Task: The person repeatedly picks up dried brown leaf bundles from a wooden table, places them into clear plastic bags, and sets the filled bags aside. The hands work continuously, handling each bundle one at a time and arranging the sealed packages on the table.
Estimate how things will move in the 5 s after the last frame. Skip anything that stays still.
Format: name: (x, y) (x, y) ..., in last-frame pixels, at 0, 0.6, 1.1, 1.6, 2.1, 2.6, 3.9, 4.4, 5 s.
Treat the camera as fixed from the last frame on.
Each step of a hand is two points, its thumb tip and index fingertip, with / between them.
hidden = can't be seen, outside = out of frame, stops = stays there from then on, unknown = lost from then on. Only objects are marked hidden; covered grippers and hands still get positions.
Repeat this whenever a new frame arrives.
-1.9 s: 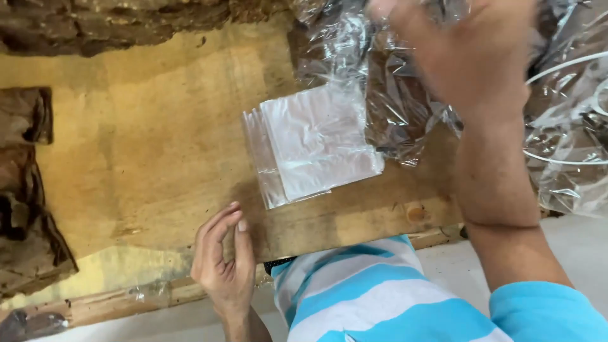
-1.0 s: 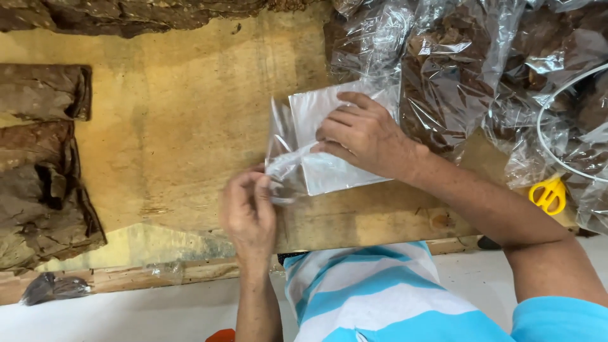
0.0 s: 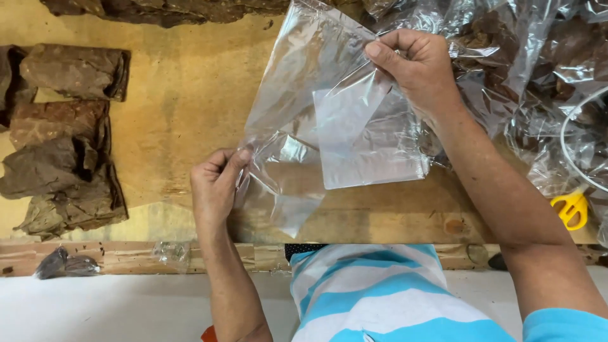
clear plastic bag: (309, 109) (285, 104) (317, 97) outside (365, 39) (299, 101) (264, 175) (246, 161) (272, 168)
clear plastic bag: hidden hidden (269, 129) (271, 129) (275, 117) stops
left hand: (250, 154)/(249, 162) (276, 137)/(265, 141) (250, 129)/(239, 147) (228, 132)/(215, 132) (258, 85)/(250, 52) (224, 129)/(222, 122) (212, 164)/(203, 168) (211, 165)/(150, 144) (344, 200)/(334, 185)
right hand: (369, 46)/(373, 61) (279, 180)/(281, 136) (345, 93)/(343, 95) outside (387, 6)/(379, 18) (349, 65)/(341, 75) (351, 148)/(350, 136) (355, 143)/(363, 148) (338, 195)/(337, 187)

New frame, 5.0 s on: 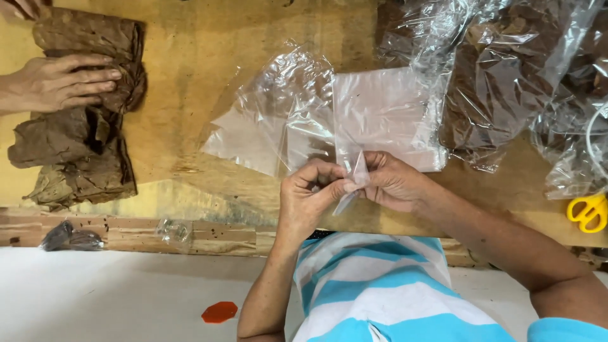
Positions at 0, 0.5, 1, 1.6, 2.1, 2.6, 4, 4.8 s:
clear plastic bag: (285, 147) (289, 147) (302, 149) (322, 163) (336, 160) (392, 94) (388, 78) (351, 71)
folded dark brown leaf bundle: (59, 137) (59, 137) (59, 137) (59, 137) (59, 137) (59, 137) (191, 146) (328, 157)
left hand: (356, 183)/(346, 168) (345, 171)/(339, 169) (302, 154)/(302, 157) (295, 157)/(299, 157) (297, 147)/(310, 161) (183, 151)/(194, 143) (176, 219)/(190, 162) (348, 159)/(335, 122)
right hand: (349, 179)/(348, 171) (350, 172)/(348, 166) (378, 154)/(369, 147) (341, 162)/(340, 153) (365, 171)/(379, 167) (416, 92)/(458, 102) (256, 158)/(229, 151) (366, 71)/(369, 61)

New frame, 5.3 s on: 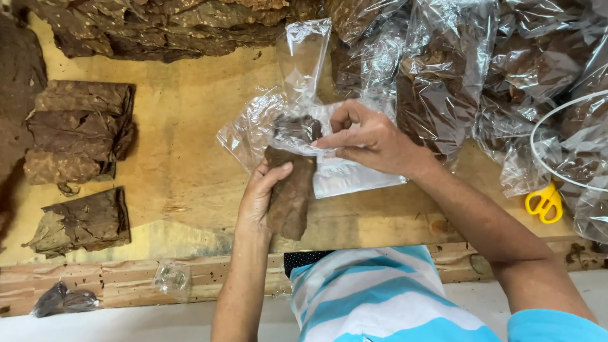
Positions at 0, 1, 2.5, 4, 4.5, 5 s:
clear plastic bag: (304, 90) (322, 124) (329, 155) hidden hidden hidden
folded dark brown leaf bundle: (293, 178) (325, 180) (330, 158) hidden hidden hidden
left hand: (297, 168)/(293, 157) (333, 203)/(315, 158) (328, 185)/(323, 183) (256, 227)/(251, 189) (260, 189)/(253, 172) (272, 185)/(268, 183)
right hand: (331, 150)/(316, 145) (319, 166)/(310, 147) (328, 245)/(323, 240) (369, 14)/outside (329, 44)/(340, 30) (300, 138)/(301, 115)

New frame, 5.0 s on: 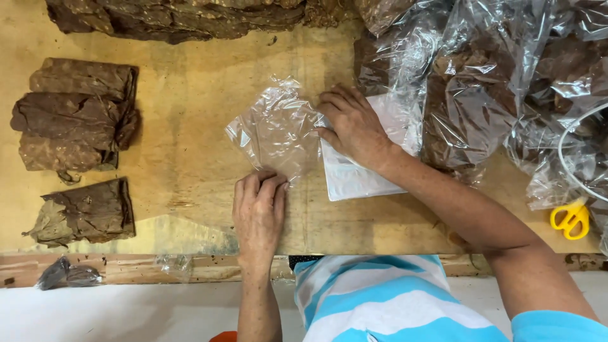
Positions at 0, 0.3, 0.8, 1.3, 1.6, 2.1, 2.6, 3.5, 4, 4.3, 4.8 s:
clear plastic bag: (275, 131) (275, 132) (257, 140) (251, 160) (249, 156) (249, 166) (256, 162) (268, 159) (100, 204) (287, 143) (295, 146)
left hand: (285, 184)/(281, 181) (293, 179)/(282, 165) (289, 172)/(267, 151) (219, 181)/(220, 185) (196, 193)/(189, 193) (183, 192)/(197, 201) (182, 184)/(188, 192) (227, 171)/(216, 171) (70, 219)/(17, 236) (311, 112)/(298, 125) (307, 104)/(303, 106)
right hand: (315, 132)/(318, 107) (316, 132)/(316, 127) (303, 179)/(292, 176) (312, 132)/(313, 121) (318, 127)/(325, 91) (320, 129)/(322, 124) (320, 119)/(321, 119) (323, 115)/(331, 108) (322, 131)/(319, 122) (332, 168)/(306, 118) (317, 137)/(313, 117)

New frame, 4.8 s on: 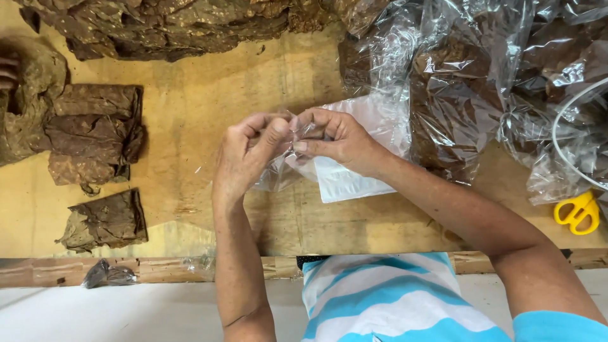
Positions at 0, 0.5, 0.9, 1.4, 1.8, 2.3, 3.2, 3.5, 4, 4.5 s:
clear plastic bag: (275, 157) (275, 154) (278, 161) (278, 157) (278, 158) (267, 157) (272, 157) (271, 161) (280, 160) (256, 159)
left hand: (280, 116)/(282, 117) (265, 128)/(259, 129) (290, 140)/(282, 137) (298, 143)/(290, 143) (299, 149)/(293, 141) (292, 141)/(288, 158) (309, 149)/(295, 143) (315, 162)/(293, 155) (313, 178)/(284, 141) (291, 169)/(276, 167)
right hand: (296, 146)/(291, 127) (308, 140)/(302, 130) (305, 143)/(301, 135) (301, 149)/(297, 143) (301, 148)/(305, 148) (303, 159)/(302, 156) (306, 166)/(308, 160) (315, 177)/(309, 168) (300, 161)/(300, 162) (295, 157)/(295, 152)

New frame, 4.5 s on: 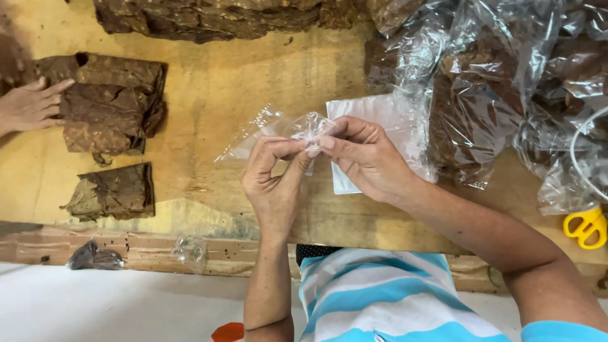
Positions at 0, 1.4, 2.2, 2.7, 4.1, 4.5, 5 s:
clear plastic bag: (285, 135) (291, 124) (354, 72) (324, 100) (330, 100) (340, 96) (322, 94)
left hand: (319, 147)/(306, 142) (349, 140)/(346, 136) (344, 137)/(342, 132) (336, 125)/(340, 120) (304, 101)/(293, 87) (312, 61)/(315, 70) (298, 90)/(272, 71)
right hand: (321, 138)/(321, 134) (317, 133)/(307, 126) (407, 78)/(357, 98) (344, 111)/(333, 81) (332, 71)/(324, 31) (326, 115)/(342, 83) (360, 167)/(355, 150)

